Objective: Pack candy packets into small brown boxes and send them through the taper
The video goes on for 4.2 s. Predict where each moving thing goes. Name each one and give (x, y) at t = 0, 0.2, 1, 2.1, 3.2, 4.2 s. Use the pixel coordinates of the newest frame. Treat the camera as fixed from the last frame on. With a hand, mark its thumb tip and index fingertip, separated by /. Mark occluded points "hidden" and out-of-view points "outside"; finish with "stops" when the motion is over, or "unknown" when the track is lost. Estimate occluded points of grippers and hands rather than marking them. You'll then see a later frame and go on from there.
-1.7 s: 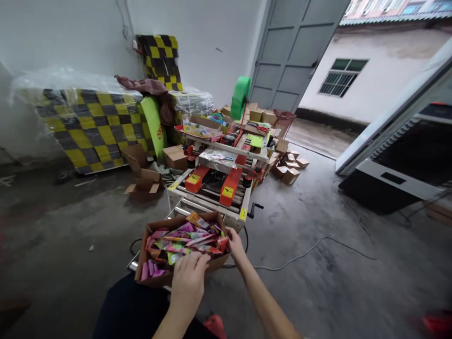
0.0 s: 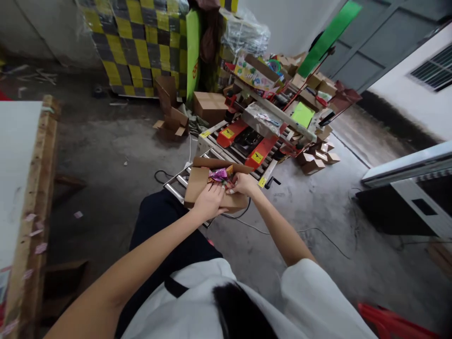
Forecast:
small brown cardboard box of candy packets: (218, 186) (218, 189) (215, 189) (215, 192) (215, 177) (244, 145)
left hand: (227, 211)/(224, 188) (227, 213)/(224, 191) (228, 208)/(219, 177) (226, 207)/(221, 184) (223, 194)/(211, 170) (207, 191)/(199, 173)
right hand: (227, 193)/(232, 185) (228, 187)/(231, 184) (220, 178)/(213, 172) (215, 184)/(219, 169) (224, 169)/(221, 157) (232, 231)/(231, 221)

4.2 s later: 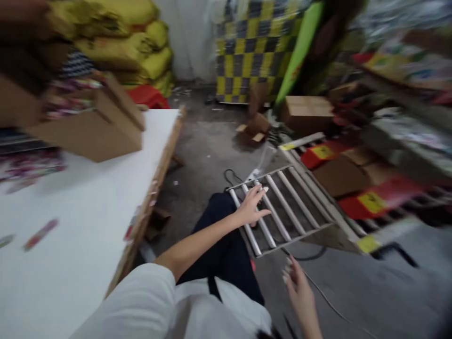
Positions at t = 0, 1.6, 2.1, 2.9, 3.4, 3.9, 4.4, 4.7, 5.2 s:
small brown cardboard box of candy packets: (88, 118) (166, 204) (264, 201) (274, 207) (273, 210) (273, 208) (285, 205) (285, 203) (284, 214)
right hand: (284, 272)/(286, 257) (180, 206)/(166, 213) (313, 210)/(299, 214) (299, 237)/(298, 219) (288, 218)/(295, 212) (280, 205)/(277, 196) (292, 207)/(288, 198) (290, 201)/(289, 201) (291, 206)/(298, 208)

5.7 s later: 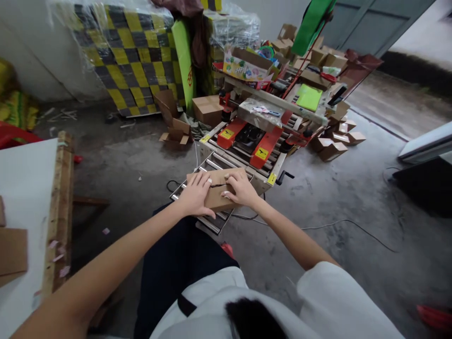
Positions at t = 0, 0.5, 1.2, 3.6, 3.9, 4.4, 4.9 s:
small brown cardboard box of candy packets: (218, 189) (217, 188) (238, 147) hidden hidden hidden hidden
small brown cardboard box of candy packets: (11, 252) hidden hidden (217, 185) (214, 183) (213, 184) (216, 182)
left hand: (215, 216)/(212, 182) (222, 215)/(215, 178) (248, 162)/(234, 142) (254, 204)/(258, 199) (184, 184)/(178, 180) (204, 192)/(204, 192) (205, 194)/(207, 175)
right hand: (219, 193)/(225, 183) (221, 184)/(217, 171) (247, 206)/(248, 197) (249, 185)/(248, 183) (253, 188)/(247, 179) (230, 201)/(226, 192) (227, 187)/(224, 169)

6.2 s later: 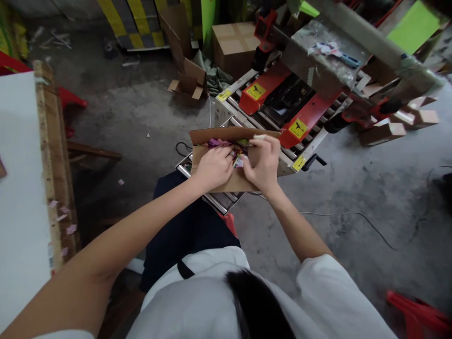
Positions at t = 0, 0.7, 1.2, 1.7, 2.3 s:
small brown cardboard box of candy packets: (233, 160) (231, 169) (234, 170) (222, 170) (223, 165)
left hand: (234, 161)/(235, 155) (232, 184)/(233, 160) (223, 198)/(225, 153) (222, 183)/(223, 149) (228, 183)/(223, 153)
right hand: (243, 153)/(248, 140) (234, 173)/(237, 162) (240, 169)/(241, 166) (237, 166)/(236, 157) (253, 155)/(260, 145)

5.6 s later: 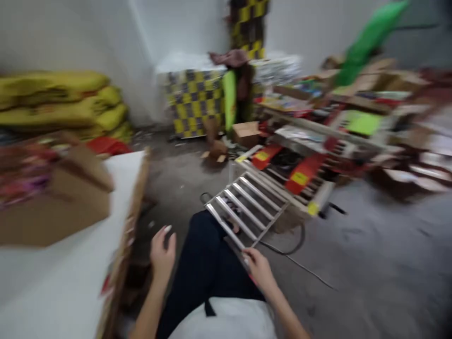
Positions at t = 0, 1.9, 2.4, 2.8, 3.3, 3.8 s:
small brown cardboard box of candy packets: (51, 193) (178, 198) (245, 202) (258, 203) (248, 200) (246, 204)
right hand: (246, 258)/(240, 253) (218, 201)/(199, 206) (271, 206)/(269, 207) (290, 214)/(284, 202) (258, 232)/(259, 213) (252, 210)/(256, 208)

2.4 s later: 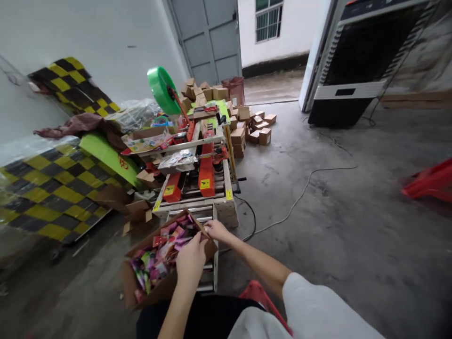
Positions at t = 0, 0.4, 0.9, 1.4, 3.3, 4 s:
small brown cardboard box of candy packets: (167, 259) (170, 252) (166, 255) (172, 257) (176, 259) (180, 232)
left hand: (200, 240)/(201, 233) (130, 281)/(115, 284) (171, 270)/(169, 271) unknown
right hand: (202, 228)/(201, 230) (206, 228)/(202, 219) (196, 271)/(191, 249) (183, 254)/(189, 246) unknown

